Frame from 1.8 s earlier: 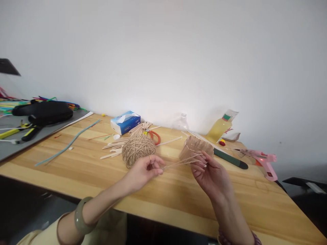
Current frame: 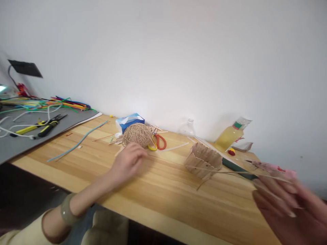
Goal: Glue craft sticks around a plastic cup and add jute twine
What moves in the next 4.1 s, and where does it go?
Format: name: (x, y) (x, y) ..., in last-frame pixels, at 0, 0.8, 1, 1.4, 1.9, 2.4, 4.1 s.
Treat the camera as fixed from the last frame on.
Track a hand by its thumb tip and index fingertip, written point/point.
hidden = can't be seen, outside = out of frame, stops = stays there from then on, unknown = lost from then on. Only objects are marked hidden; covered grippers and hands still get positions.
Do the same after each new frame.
length of jute twine: (240, 172) (195, 180) (186, 186) (179, 193) (181, 196) (179, 195) (183, 207)
left hand: (142, 156)/(148, 157) (176, 197)/(174, 197) (177, 197)/(176, 202) (177, 196)/(175, 206) (182, 198)/(178, 208) (177, 197)/(174, 203) (158, 190)/(158, 190)
right hand: (287, 178)/(298, 197) (224, 168)/(224, 178) (215, 190)/(214, 183) (191, 197)/(184, 191) (198, 214)/(181, 201) (187, 197)/(179, 183) (274, 182)/(284, 195)

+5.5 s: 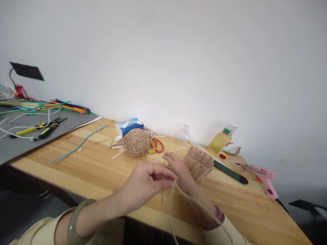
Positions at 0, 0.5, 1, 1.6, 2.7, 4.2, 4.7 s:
length of jute twine: (175, 186) (168, 159) (172, 146) (168, 142) (167, 143) (173, 137) (175, 133)
left hand: (174, 183)/(177, 180) (172, 154)/(172, 153) (177, 133)/(176, 137) (173, 139)/(173, 142) (173, 140)/(169, 139) (175, 135)/(175, 140) (172, 132)/(169, 139)
right hand: (166, 167)/(161, 159) (166, 169)/(165, 170) (174, 144)/(169, 145) (178, 136)/(168, 128) (181, 132)/(176, 134) (177, 134)/(177, 137) (193, 126)/(194, 129)

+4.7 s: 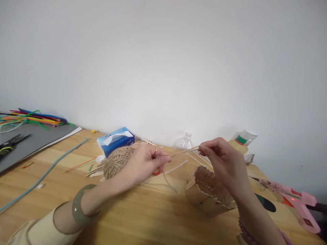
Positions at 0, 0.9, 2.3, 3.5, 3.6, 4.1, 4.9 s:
length of jute twine: (175, 157) (180, 166) (166, 167) (177, 172) (178, 172) (176, 173) (170, 169)
left hand: (170, 157)/(168, 167) (180, 165)/(187, 167) (165, 141)/(165, 145) (178, 168)/(170, 161) (178, 166)/(171, 160) (177, 169)/(171, 163) (176, 164)/(168, 161)
right hand: (201, 145)/(202, 149) (186, 160)/(180, 158) (173, 173)/(171, 182) (185, 155)/(185, 161) (186, 162)/(179, 168) (180, 167)/(174, 169) (200, 144)/(202, 146)

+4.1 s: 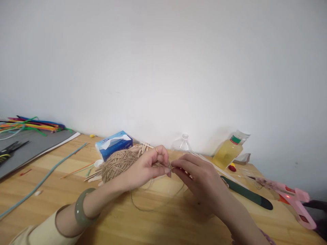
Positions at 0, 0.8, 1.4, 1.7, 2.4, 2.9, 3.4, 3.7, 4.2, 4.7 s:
length of jute twine: (172, 174) (166, 170) (168, 180) (168, 177) (171, 168) (172, 159) (169, 162) (167, 165) (170, 161) (169, 167)
left hand: (172, 170)/(166, 164) (172, 165)/(163, 163) (175, 160)/(180, 175) (176, 170)/(177, 177) (175, 167)/(178, 162) (168, 152)/(169, 151) (171, 159)/(175, 156) (170, 161)/(174, 162) (171, 162)/(169, 160) (173, 165)/(166, 158)
right hand: (175, 167)/(170, 170) (194, 145)/(196, 147) (187, 150)/(189, 152) (190, 151)/(190, 148) (173, 157)/(167, 157) (175, 153)/(173, 158) (181, 160)/(177, 151) (184, 159)/(177, 159) (184, 149)/(189, 153) (174, 162)/(169, 162)

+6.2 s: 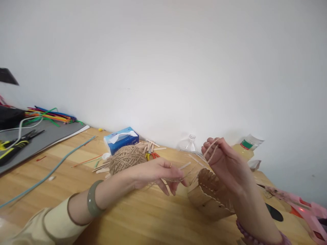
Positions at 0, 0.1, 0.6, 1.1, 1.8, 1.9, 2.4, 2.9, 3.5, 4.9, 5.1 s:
length of jute twine: (197, 170) (194, 166) (164, 162) (162, 157) (166, 162) (167, 160) (167, 172) (170, 175) (172, 166) (170, 173) (173, 171)
left hand: (185, 173)/(188, 186) (185, 174)/(186, 182) (177, 152)/(177, 161) (171, 143)/(174, 146) (171, 146)/(174, 151) (170, 144)/(173, 148) (174, 156)/(172, 164) (176, 164)/(174, 173) (174, 157)/(175, 155) (169, 172)/(175, 168) (171, 175)/(175, 181)
right hand: (218, 138)/(216, 142) (213, 139)/(208, 139) (170, 165)/(167, 172) unknown

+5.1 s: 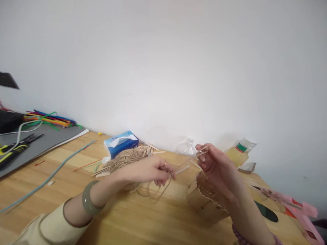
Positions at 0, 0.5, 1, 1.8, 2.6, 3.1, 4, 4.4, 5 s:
length of jute twine: (173, 174) (173, 184) (163, 204) (182, 235) (179, 229) (168, 229) (169, 213) (167, 220) (171, 229)
left hand: (170, 177)/(175, 183) (182, 189)/(180, 191) (180, 197)/(177, 194) (191, 244)/(175, 220) (183, 244)/(182, 239) (167, 238)/(170, 240) (167, 223)/(163, 221) (169, 231)/(172, 230) (174, 236)/(172, 223)
right hand: (208, 145)/(204, 149) (172, 202)/(169, 183) (165, 220)/(164, 235) (194, 215)/(193, 229) (190, 222)/(193, 228) (179, 235)/(169, 227) (193, 204)/(191, 200) (173, 221)/(164, 216) (177, 234)/(164, 205)

